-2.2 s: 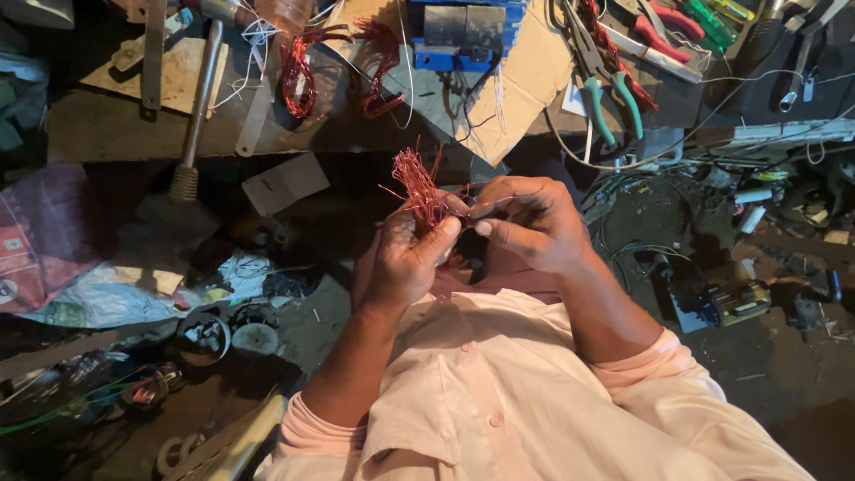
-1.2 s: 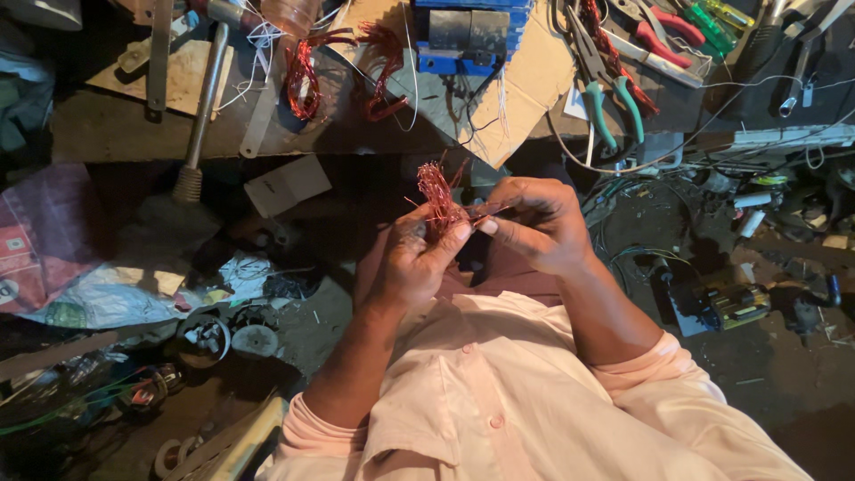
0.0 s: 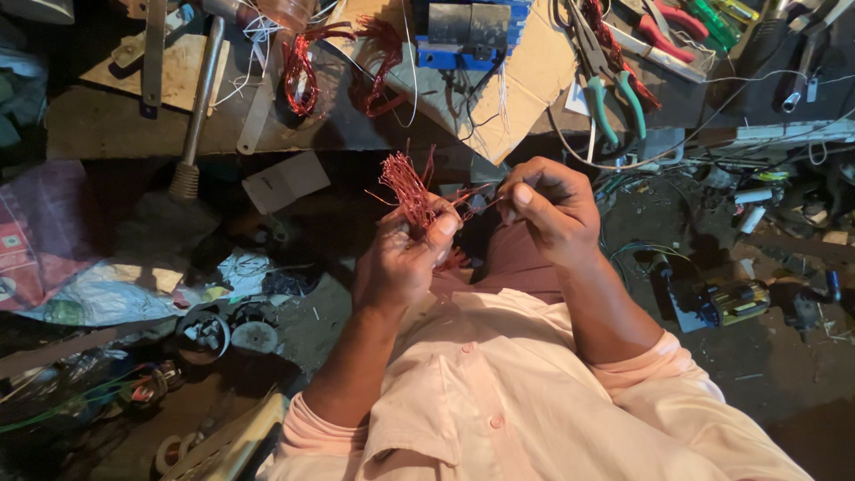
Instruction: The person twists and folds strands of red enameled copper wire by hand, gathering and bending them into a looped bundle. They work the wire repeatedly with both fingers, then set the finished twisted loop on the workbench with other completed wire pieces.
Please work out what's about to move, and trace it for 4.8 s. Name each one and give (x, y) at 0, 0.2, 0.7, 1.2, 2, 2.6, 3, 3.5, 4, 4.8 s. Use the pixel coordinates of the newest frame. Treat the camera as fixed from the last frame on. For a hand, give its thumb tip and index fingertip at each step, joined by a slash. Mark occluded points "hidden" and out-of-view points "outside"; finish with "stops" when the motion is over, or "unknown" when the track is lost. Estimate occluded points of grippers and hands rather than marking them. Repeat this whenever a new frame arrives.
bundle of red copper wire strands: (418, 210) (414, 208) (418, 208) (412, 205) (397, 202) (412, 208) (408, 207) (413, 209) (409, 207) (435, 209)
left hand: (453, 220)/(454, 225) (448, 219)/(451, 223) (453, 222)/(454, 225) (446, 215)/(448, 219) (421, 199)/(433, 205) (445, 208)/(446, 214) (443, 210)/(444, 216) (456, 220)/(450, 215) (446, 216)/(444, 210) (465, 229)/(464, 223)
right hand: (523, 189)/(515, 198) (530, 190)/(511, 197) (493, 222)/(487, 207) (490, 218)/(487, 213) (488, 236)/(485, 233) (465, 247)/(462, 228) (462, 248)/(458, 230) (466, 243)/(466, 225) (468, 250)/(458, 232) (522, 219)/(510, 214)

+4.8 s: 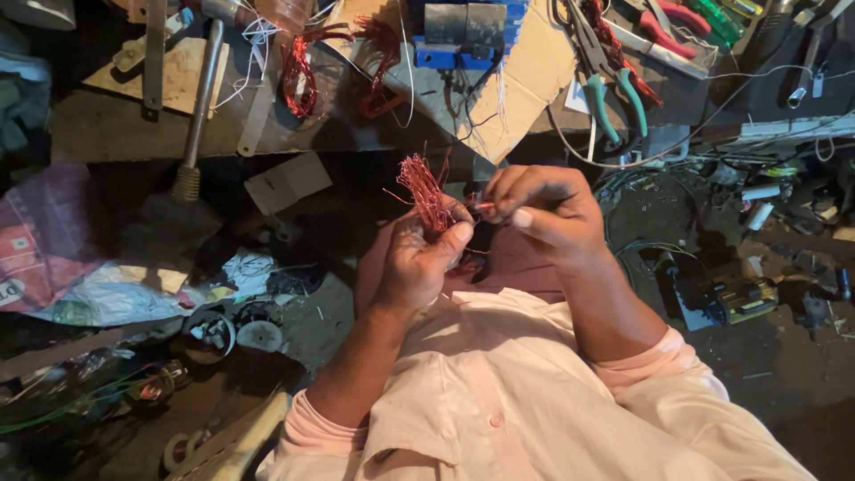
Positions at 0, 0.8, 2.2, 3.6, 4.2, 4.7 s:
bundle of red copper wire strands: (434, 210) (398, 203) (415, 200) (437, 205) (412, 207) (419, 209)
left hand: (466, 229)/(464, 223) (427, 207)/(428, 203) (433, 212)/(438, 206) (452, 223)/(458, 218) (439, 208)/(442, 202) (449, 213)/(451, 209)
right hand: (521, 219)/(509, 214) (534, 213)/(518, 217) (513, 220)/(506, 221) (478, 215)/(476, 204) (470, 220)/(477, 218) (479, 218)/(484, 216)

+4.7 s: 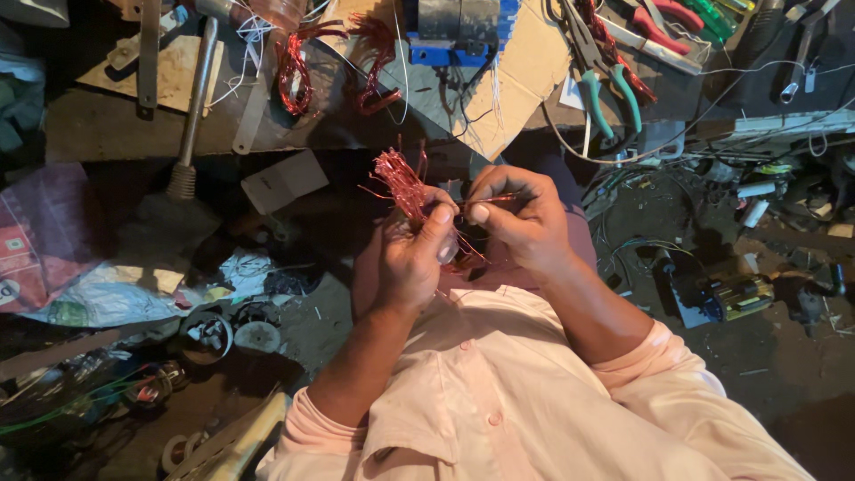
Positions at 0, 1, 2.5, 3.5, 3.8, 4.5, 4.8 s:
bundle of red copper wire strands: (414, 206) (396, 202) (415, 205) (444, 205) (470, 215) (450, 215) (419, 208)
left hand: (444, 209)/(446, 206) (425, 200)/(431, 199) (441, 212)/(444, 206) (465, 229)/(466, 220) (480, 239)/(487, 219) (469, 222)/(472, 222) (441, 209)/(446, 219)
right hand: (474, 214)/(479, 212) (470, 233)/(462, 220) (485, 214)/(477, 209) (500, 221)/(487, 206) (485, 215)/(490, 209) (495, 215)/(498, 214) (506, 203)/(504, 199)

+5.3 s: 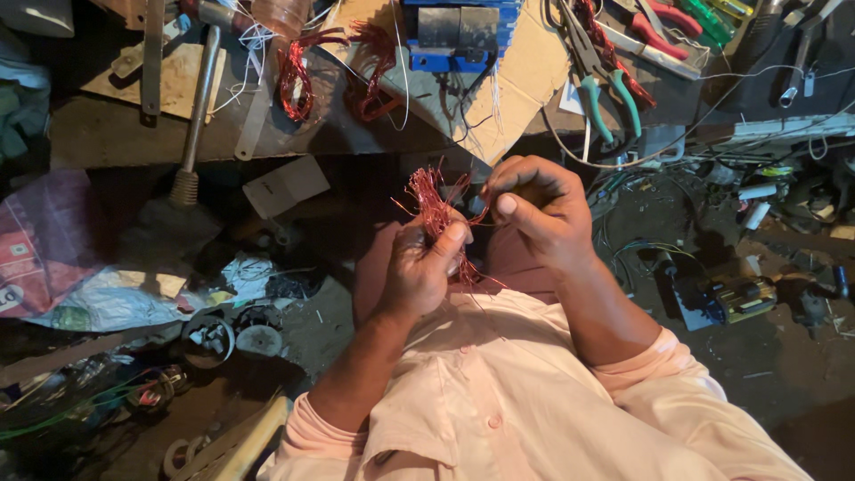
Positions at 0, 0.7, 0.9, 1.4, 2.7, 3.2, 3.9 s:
bundle of red copper wire strands: (437, 216) (398, 214) (403, 215) (404, 213) (413, 217) (406, 214) (403, 214)
left hand: (460, 225)/(462, 238) (427, 216)/(437, 224) (430, 217)/(439, 223) (432, 215)/(443, 225) (442, 216)/(450, 227) (436, 213)/(443, 223) (429, 211)/(438, 219)
right hand: (503, 200)/(499, 190) (496, 196)/(495, 196) (498, 199)/(502, 176) (486, 207)/(499, 193) (496, 223)/(511, 218) (487, 227)/(495, 216) (472, 245)/(478, 237)

